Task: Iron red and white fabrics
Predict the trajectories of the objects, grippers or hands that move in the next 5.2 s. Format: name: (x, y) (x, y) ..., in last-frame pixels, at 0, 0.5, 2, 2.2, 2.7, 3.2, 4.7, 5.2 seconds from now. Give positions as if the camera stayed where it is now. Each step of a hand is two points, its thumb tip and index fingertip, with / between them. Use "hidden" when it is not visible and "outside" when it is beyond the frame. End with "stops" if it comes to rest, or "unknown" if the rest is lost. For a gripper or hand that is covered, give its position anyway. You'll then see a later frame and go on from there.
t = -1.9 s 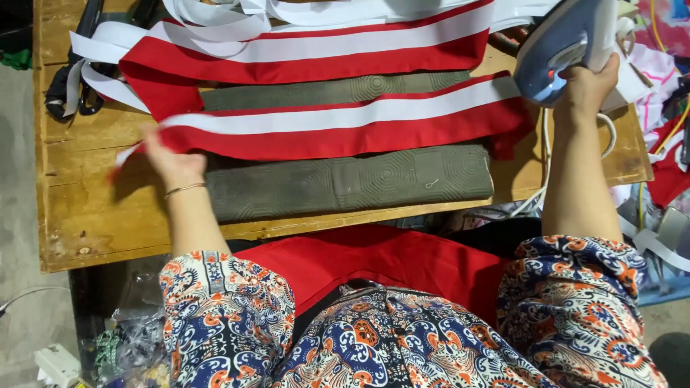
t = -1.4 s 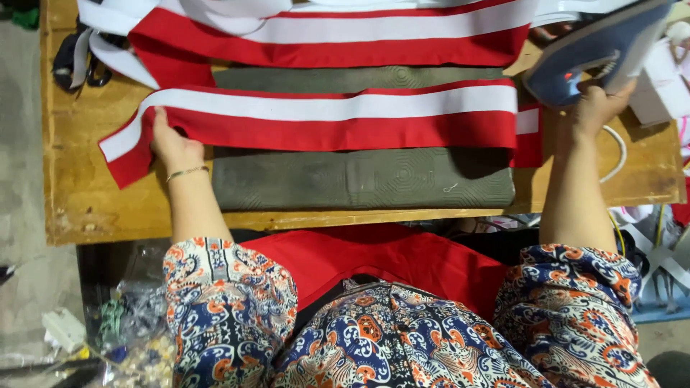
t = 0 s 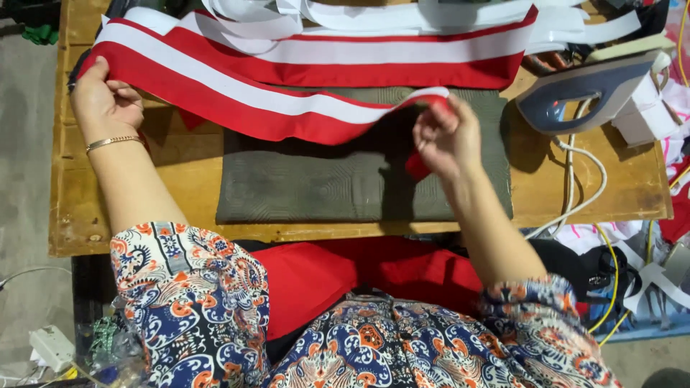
red fabric band with white stripe: (270, 110) (298, 119) (333, 58) (286, 52) stops
plain red fabric strip: (361, 267) (361, 267) (361, 267) (361, 267) (271, 226) (277, 223) (237, 62) (317, 111)
left hand: (104, 58)/(102, 70) (140, 97)/(144, 98) (186, 79)/(181, 61) (212, 73)/(215, 64) (278, 201)/(267, 183) (276, 203)/(272, 184) unknown
right hand: (449, 96)/(433, 107) (431, 110)/(426, 111) (283, 248)/(259, 238) (234, 257)/(210, 252) (290, 210)/(285, 190) (291, 212)/(287, 203) (397, 108)/(395, 107) (369, 138)/(369, 104)

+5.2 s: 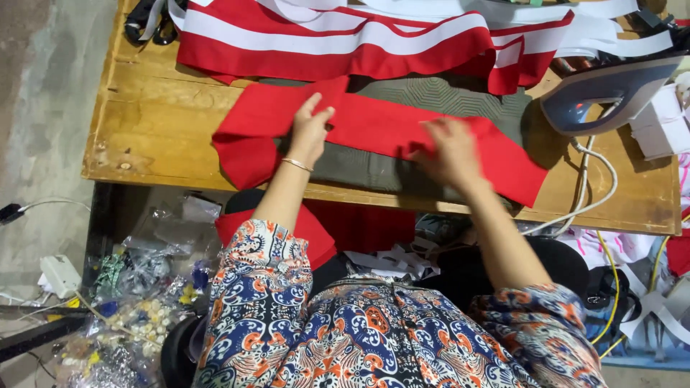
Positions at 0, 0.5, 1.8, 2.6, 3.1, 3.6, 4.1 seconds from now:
plain red fabric strip: (372, 124) (375, 120) (375, 127) (382, 136) (400, 140) (408, 148) (393, 147)
left hand: (334, 108)/(318, 91) (330, 96)/(313, 83) (239, 99)/(208, 106) (239, 110)/(225, 105) (422, 192)/(435, 141) (266, 111)/(278, 105) (314, 140)/(320, 136)
right hand: (416, 157)/(423, 125) (417, 150)/(417, 152) (451, 172)/(441, 156) (494, 177)/(489, 172) (463, 156)/(462, 151) (473, 179)/(467, 167) (474, 181)/(471, 175)

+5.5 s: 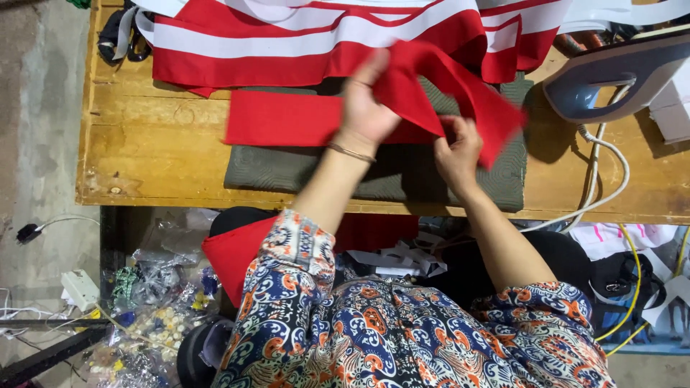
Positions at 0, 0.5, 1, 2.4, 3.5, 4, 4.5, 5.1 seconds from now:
plain red fabric strip: (404, 97) (316, 61) (317, 123) (312, 131) stops
white fabric strip: hidden hidden hidden hidden hidden hidden (391, 6) (338, 107)
left hand: (383, 53)/(395, 41) (140, 42)/(153, 28) (203, 95)/(207, 99) (195, 115)/(160, 136) unknown
right hand: (441, 135)/(439, 121) (511, 115)/(494, 117) (484, 140)/(479, 127) (497, 150)/(510, 124) (447, 123)/(463, 97) (437, 125)/(453, 99) (447, 113)/(469, 83) (449, 113)/(453, 97)

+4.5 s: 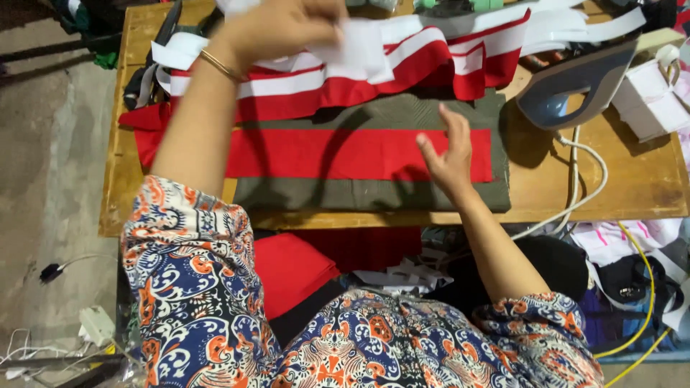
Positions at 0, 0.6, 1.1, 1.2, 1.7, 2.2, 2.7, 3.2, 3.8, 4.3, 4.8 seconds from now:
white fabric strip: (356, 52) (327, 140) (271, 135) (275, 135) (281, 141) (261, 141) (265, 142) (267, 147) (274, 142) (271, 143) (270, 148)
left hand: (341, 64)/(340, 64) (311, 145)/(318, 140) (160, 130)/(162, 120) (160, 128)/(157, 113) (398, 143)/(413, 161) (340, 132)/(349, 124) (344, 132)/(352, 136) (366, 134)/(370, 134) (289, 151)/(276, 150) (287, 157)/(254, 147) (289, 159)/(240, 148)
right hand: (423, 137)/(440, 109) (430, 137)/(432, 122) (465, 137)/(482, 118) (470, 141)/(480, 126) (443, 140)/(468, 118) (417, 170)/(420, 162) (510, 152)/(523, 148) (441, 134)/(439, 138) (477, 153)/(491, 148) (474, 153)/(488, 152) (473, 153)/(486, 152)

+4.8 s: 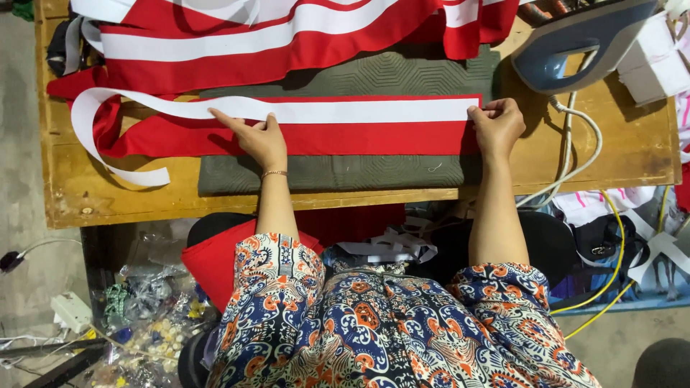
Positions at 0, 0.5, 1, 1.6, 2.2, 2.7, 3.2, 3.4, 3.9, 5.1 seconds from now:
blue and white iron: (580, 48) (580, 48) (580, 48) (580, 48) (580, 48) (580, 48) (585, 37) (579, 33) (458, 105) (380, 117)
left hand: (270, 120)/(213, 109) (272, 119)/(233, 104) (273, 118)/(245, 108) (270, 119)/(257, 110) (436, 144)/(434, 116) (439, 141)/(436, 114) (436, 141)/(434, 113) (434, 140)/(432, 112) (416, 129)/(413, 109) (252, 111)/(238, 104)
right hand: (475, 108)/(489, 107) (479, 112)/(492, 110) (475, 110)/(487, 109) (473, 112)/(485, 110) (472, 111)/(487, 110) (475, 108)/(489, 106) (557, 69)/(588, 82) (573, 62)/(610, 65) (476, 88)/(509, 79) (387, 106)/(411, 89)

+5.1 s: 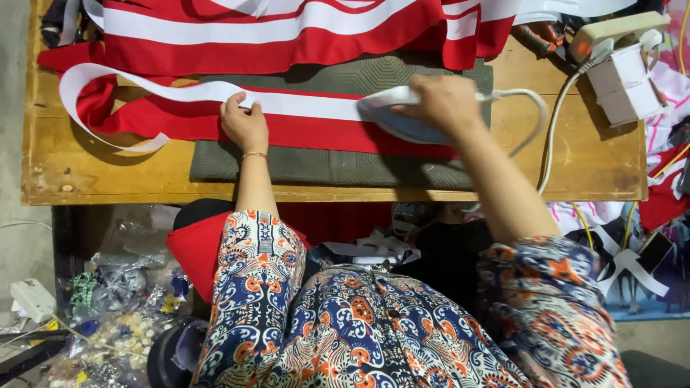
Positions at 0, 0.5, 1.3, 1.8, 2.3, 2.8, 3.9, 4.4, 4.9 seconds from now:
blue and white iron: (415, 113) (444, 117) (446, 117) (450, 115) (326, 110) (345, 114) (308, 111) (424, 118) (465, 131)
white fabric strip: (248, 99) (243, 98) (249, 101) (249, 100) (250, 101) (251, 103) (254, 105) (274, 109) (273, 112)
left hand: (257, 106)/(244, 97) (253, 104)/(242, 98) (255, 104)/(240, 96) (258, 105)/(241, 94) (243, 104)/(240, 99) (243, 105)/(236, 106) (230, 112)/(230, 107) stops
right hand: (397, 111)/(421, 96) (435, 115)/(462, 97) (433, 117)/(461, 99) (438, 119)/(465, 99) (307, 115)/(328, 85) (327, 116)/(352, 92) (295, 111)/(314, 89) (411, 121)/(433, 101) (459, 133)/(489, 112)

